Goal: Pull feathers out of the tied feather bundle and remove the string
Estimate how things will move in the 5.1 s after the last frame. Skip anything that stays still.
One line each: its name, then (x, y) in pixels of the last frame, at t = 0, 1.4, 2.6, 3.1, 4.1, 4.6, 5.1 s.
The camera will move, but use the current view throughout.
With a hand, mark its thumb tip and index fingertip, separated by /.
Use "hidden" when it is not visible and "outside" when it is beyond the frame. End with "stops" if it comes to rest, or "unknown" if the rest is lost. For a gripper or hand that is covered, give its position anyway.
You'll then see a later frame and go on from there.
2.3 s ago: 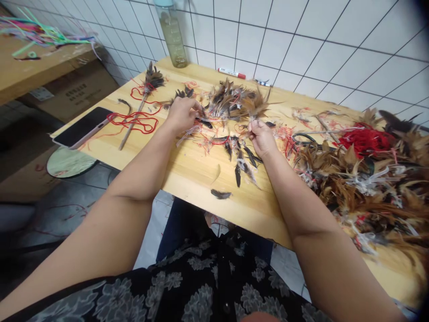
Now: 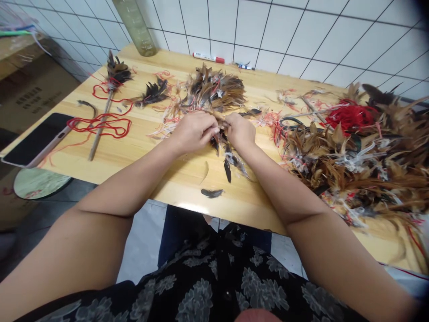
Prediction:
tied brown feather bundle: (220, 122) hidden (214, 91) (217, 95) (218, 98) (216, 104) (218, 102)
left hand: (217, 132)/(212, 134) (214, 124)/(206, 128) (208, 108)/(200, 115) (216, 115)/(209, 116) (218, 125)/(215, 119) (208, 130)/(218, 128) (215, 126)/(213, 125)
right hand: (226, 123)/(221, 128) (213, 133)/(211, 139) (207, 117)/(217, 123) (203, 114)/(216, 125) (209, 130)/(215, 128) (207, 136)/(213, 132) (207, 130)/(216, 129)

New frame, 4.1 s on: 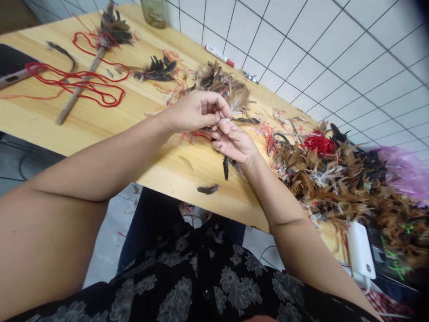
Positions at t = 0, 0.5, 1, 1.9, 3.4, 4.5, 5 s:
tied brown feather bundle: (234, 100) (230, 105) (233, 104) (223, 102) (231, 112) (219, 121) (219, 125)
left hand: (227, 124)/(226, 118) (216, 126)/(226, 127) (226, 125)/(222, 123) (225, 124)/(221, 123) (229, 114)/(220, 117) (226, 117)/(219, 115) (222, 121)/(218, 117)
right hand: (215, 126)/(223, 126) (212, 132)/(220, 130) (213, 126)/(223, 127) (214, 127)/(221, 127) (215, 119)/(217, 128) (216, 115)/(218, 116) (220, 123)/(217, 124)

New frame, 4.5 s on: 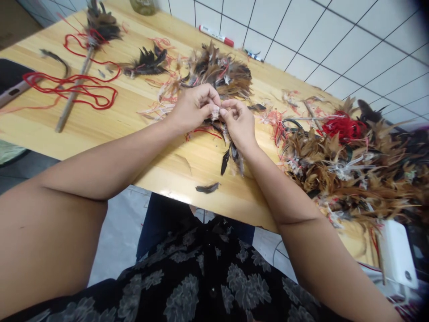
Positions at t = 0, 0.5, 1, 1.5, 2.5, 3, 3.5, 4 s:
tied brown feather bundle: (217, 112) (219, 117) (220, 116) (220, 120) (224, 116) (232, 104) (217, 96) (215, 91)
left hand: (224, 106)/(216, 105) (221, 112)/(216, 108) (226, 107)/(214, 108) (220, 101)/(209, 104) (232, 107)/(213, 111) (231, 105)/(215, 108) (233, 114)/(218, 116) (234, 119)/(217, 113)
right hand: (214, 106)/(217, 106) (220, 114)/(217, 115) (220, 116)/(221, 119) (222, 128)/(224, 130) (220, 113)/(227, 126) (237, 106)/(232, 113) (225, 111)/(225, 115) (218, 110)/(224, 118)

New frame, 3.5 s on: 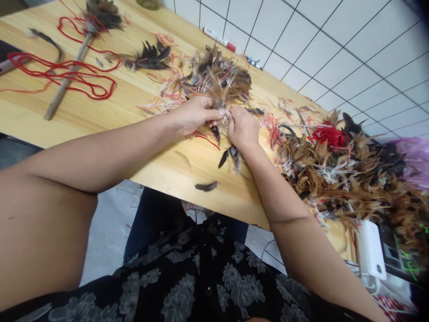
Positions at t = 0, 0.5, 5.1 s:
tied brown feather bundle: (219, 97) (219, 92) (316, 203)
right hand: (225, 112)/(224, 116) (222, 111)/(224, 119) (312, 203)/(315, 202)

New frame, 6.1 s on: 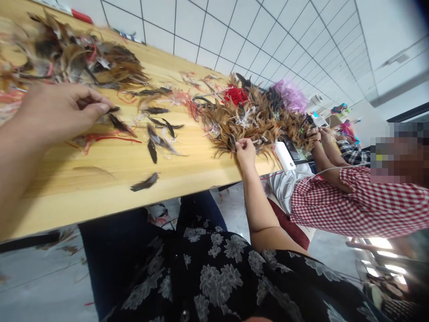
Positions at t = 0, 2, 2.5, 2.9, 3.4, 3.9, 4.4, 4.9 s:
curved black feather: (119, 123) (119, 123) (119, 123) (119, 123) (119, 123) (119, 123) (120, 122) (109, 81)
right hand: (238, 142)/(239, 142) (144, 125)/(138, 113) (142, 120)/(137, 113) unknown

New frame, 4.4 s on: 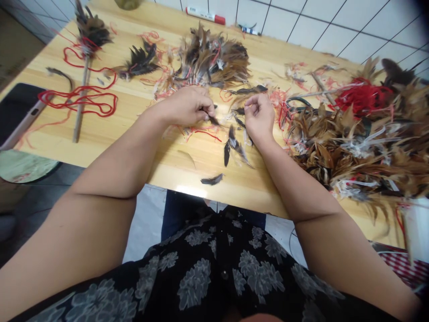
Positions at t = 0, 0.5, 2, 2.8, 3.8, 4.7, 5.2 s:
curved black feather: (213, 120) (218, 89) (236, 93) (230, 96) (257, 81) (245, 87) (244, 87)
gray and black fluffy feather: (237, 145) (237, 145) (237, 145) (237, 145) (234, 144) (212, 112) (224, 118)
left hand: (206, 118)/(210, 118) (229, 103)/(211, 102) (211, 103)/(206, 99) (238, 104)/(218, 104) (230, 129)/(230, 124) (211, 95)/(205, 88) (220, 118)/(218, 120)
right hand: (244, 101)/(240, 105) (223, 111)/(224, 113) (227, 102)/(234, 114) (217, 104)/(228, 118) (238, 96)/(248, 106) (231, 98)/(238, 112) (229, 100)/(236, 111)

